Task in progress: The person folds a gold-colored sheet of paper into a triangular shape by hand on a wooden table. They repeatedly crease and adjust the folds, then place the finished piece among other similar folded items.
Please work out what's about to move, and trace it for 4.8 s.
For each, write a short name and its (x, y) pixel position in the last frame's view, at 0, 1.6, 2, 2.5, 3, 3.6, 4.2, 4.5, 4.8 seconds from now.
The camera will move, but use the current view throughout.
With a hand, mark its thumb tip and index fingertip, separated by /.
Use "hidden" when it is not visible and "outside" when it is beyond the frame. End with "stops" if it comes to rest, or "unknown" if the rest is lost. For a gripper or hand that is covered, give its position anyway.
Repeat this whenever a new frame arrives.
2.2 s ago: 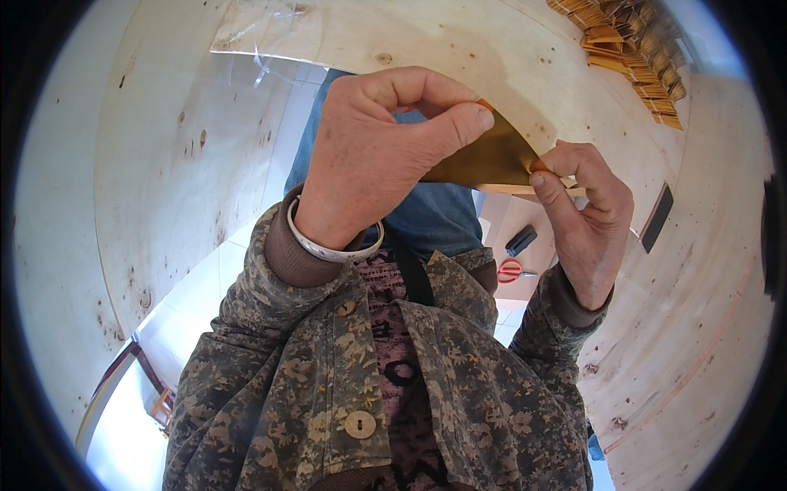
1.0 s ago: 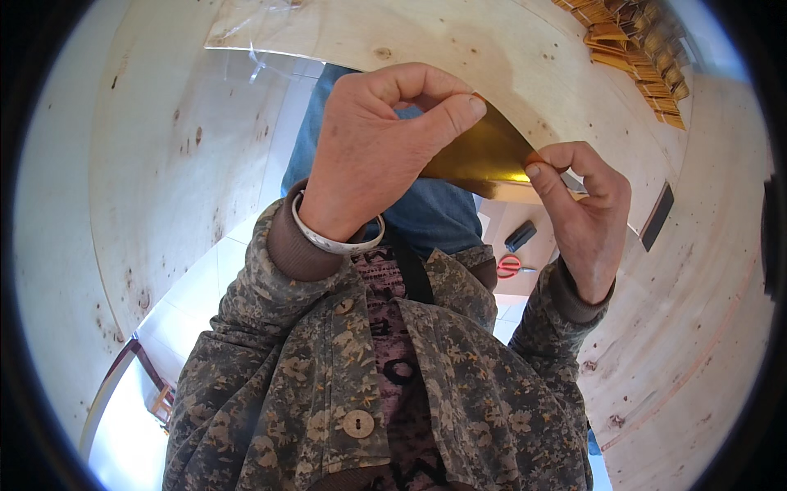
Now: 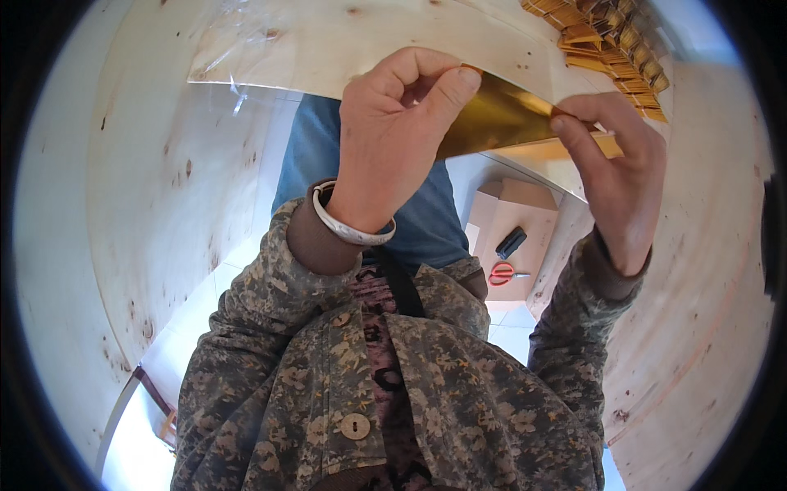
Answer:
gold foil paper sheet: (498, 117) (483, 95) (521, 109) (518, 112) (513, 110) (509, 101) (503, 104) stops
left hand: (465, 84)/(461, 79) (453, 77)/(465, 57) (449, 83)/(466, 63) (444, 78)/(458, 58) (441, 72)/(456, 53) (450, 64)/(457, 49) (445, 63)/(458, 49) (450, 68)/(459, 50) (445, 73)/(457, 52)
right hand: (554, 118)/(558, 109) (494, 55)/(503, 49) (458, 75)/(481, 54) (446, 74)/(468, 43) (424, 108)/(447, 62) (426, 140)/(440, 87) (411, 148)/(421, 93) (407, 148)/(427, 94) (405, 140)/(447, 86)

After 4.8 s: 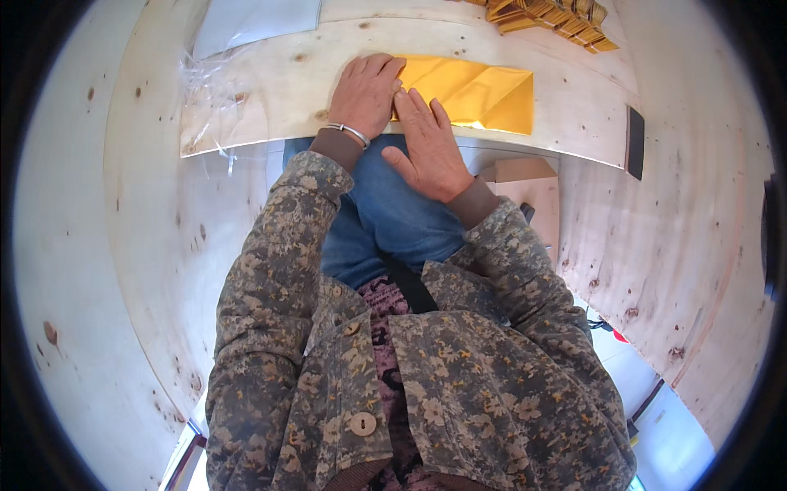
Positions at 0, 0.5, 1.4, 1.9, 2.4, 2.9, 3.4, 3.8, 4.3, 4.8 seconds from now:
gold foil paper sheet: (455, 92) (451, 92) (473, 91) (448, 90) (452, 93) (453, 92) (455, 92) (455, 90) stops
right hand: (379, 153)/(400, 94) (368, 63)/(397, 35) (393, 101)/(432, 65) (431, 103)/(476, 77) (467, 120)/(515, 100) (409, 136)/(457, 95) (420, 147)/(472, 115) (353, 119)/(393, 72) (357, 97)/(398, 58) (373, 102)/(410, 68)

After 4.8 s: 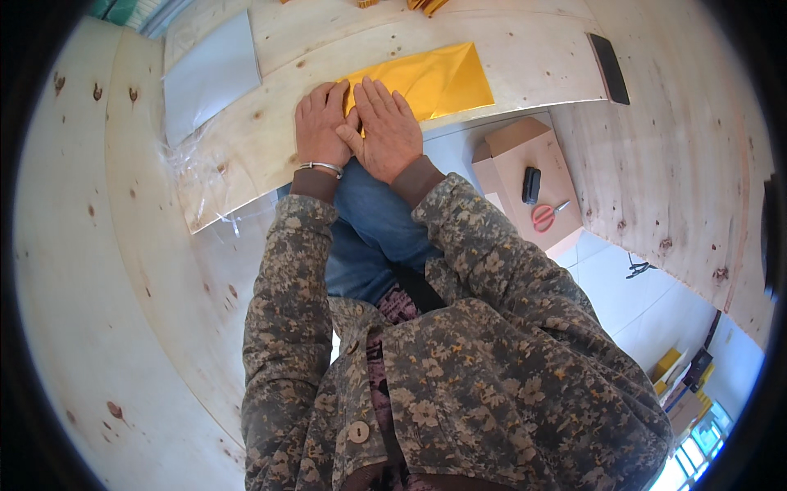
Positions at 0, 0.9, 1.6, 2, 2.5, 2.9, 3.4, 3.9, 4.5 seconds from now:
gold foil paper sheet: (412, 83) (407, 91) (406, 90) (396, 96) (398, 98) (397, 99) (351, 65) (375, 89) (387, 86)
left hand: (356, 108)/(345, 84) (352, 106)/(344, 84) (353, 106)/(344, 83) (357, 107)/(347, 84) (361, 108)/(346, 82) (350, 105)/(324, 78) (305, 78)/(304, 70) (366, 141)/(357, 133) (357, 129)/(352, 124)
right hand: (335, 130)/(358, 85) (397, 116)/(437, 75) (462, 115)/(493, 85) (410, 66)/(413, 50) (384, 70)/(397, 60) (391, 69)/(400, 63) (369, 31)/(369, 25) (415, 102)/(411, 95) (402, 126)/(404, 119)

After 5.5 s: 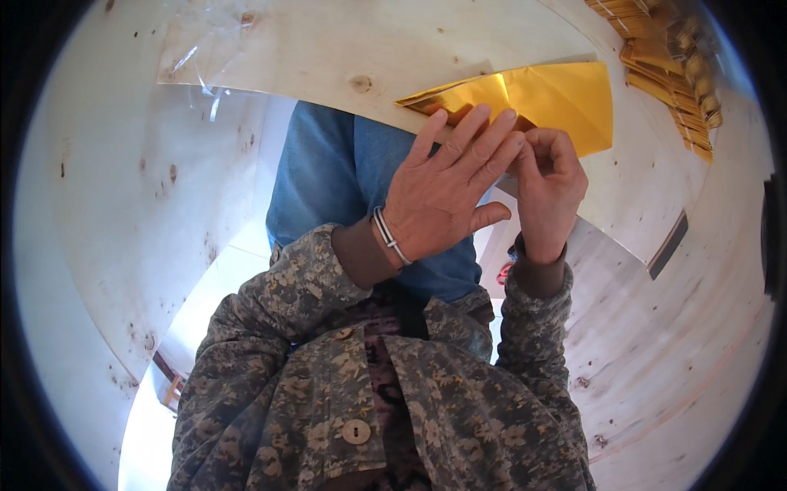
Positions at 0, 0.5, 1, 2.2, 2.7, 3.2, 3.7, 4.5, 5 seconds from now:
gold foil paper sheet: (529, 101) (524, 105) (522, 105) (523, 104) (529, 107) (534, 108) (544, 98) stops
left hand: (510, 213)/(511, 137) (511, 201)/(506, 121) (509, 198)/(504, 122) (494, 186)/(509, 118) (485, 178)/(509, 116) (469, 157)/(504, 114) (481, 160)/(502, 112) (485, 168)/(504, 111) (475, 164)/(490, 101)
right hand: (518, 140)/(523, 139) (520, 139)/(526, 138) (521, 138)/(526, 136) (519, 132)/(523, 133) (521, 174)/(532, 138) (463, 177)/(499, 135) (480, 146)/(501, 101) (486, 127)/(495, 80) (454, 141)/(495, 79)

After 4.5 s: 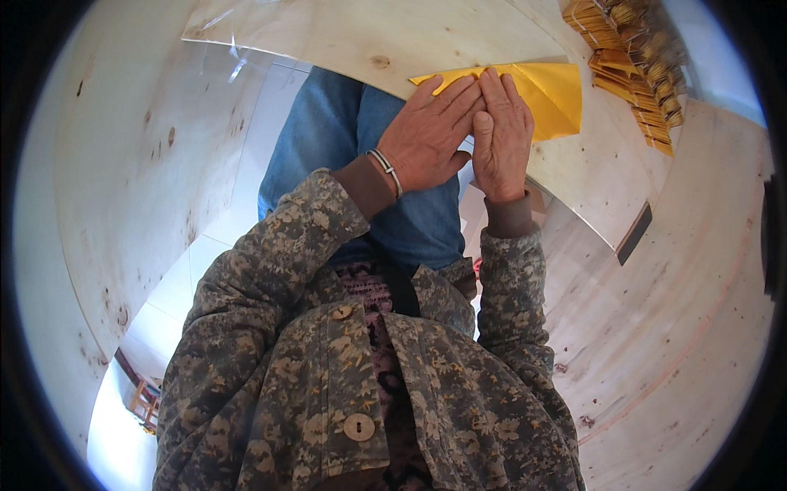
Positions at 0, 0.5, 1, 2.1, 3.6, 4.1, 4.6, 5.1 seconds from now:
gold foil paper sheet: (523, 92) (526, 90) (532, 94) (510, 107) (490, 88) (490, 77) (489, 82) (478, 76)
left hand: (471, 149)/(490, 100) (463, 144)/(480, 90) (454, 142)/(470, 87) (478, 93)/(493, 54) (457, 164)/(474, 113) (452, 150)/(462, 83) (459, 134)/(455, 71) (461, 131)/(450, 69)
right hand: (476, 110)/(485, 74) (446, 124)/(484, 74) (437, 119)/(477, 74) (510, 162)/(532, 146) (479, 105)/(486, 98) (478, 91)/(490, 80) (551, 138)/(576, 122) (510, 125)/(521, 112)

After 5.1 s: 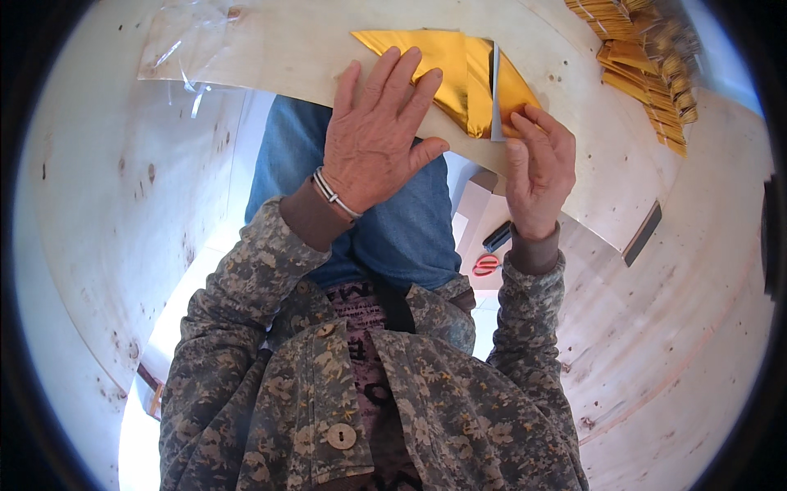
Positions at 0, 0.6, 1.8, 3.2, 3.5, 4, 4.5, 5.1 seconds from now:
gold foil paper sheet: (467, 80) (462, 76) (468, 94) (462, 84) (460, 80) (461, 75) (460, 84) (473, 98)
left hand: (450, 146)/(434, 74) (451, 147)/(436, 75) (446, 150)/(419, 94) (427, 167)/(420, 76) (417, 145)/(409, 62) (419, 108)/(405, 54) (423, 81)/(412, 45) (478, 49)/(476, 41)
right hand: (506, 136)/(519, 119) (469, 120)/(510, 111) (471, 152)/(519, 125) (451, 126)/(510, 112) (474, 122)/(510, 111) (534, 96)/(538, 92) (516, 105)/(529, 105) (516, 109)/(525, 107)

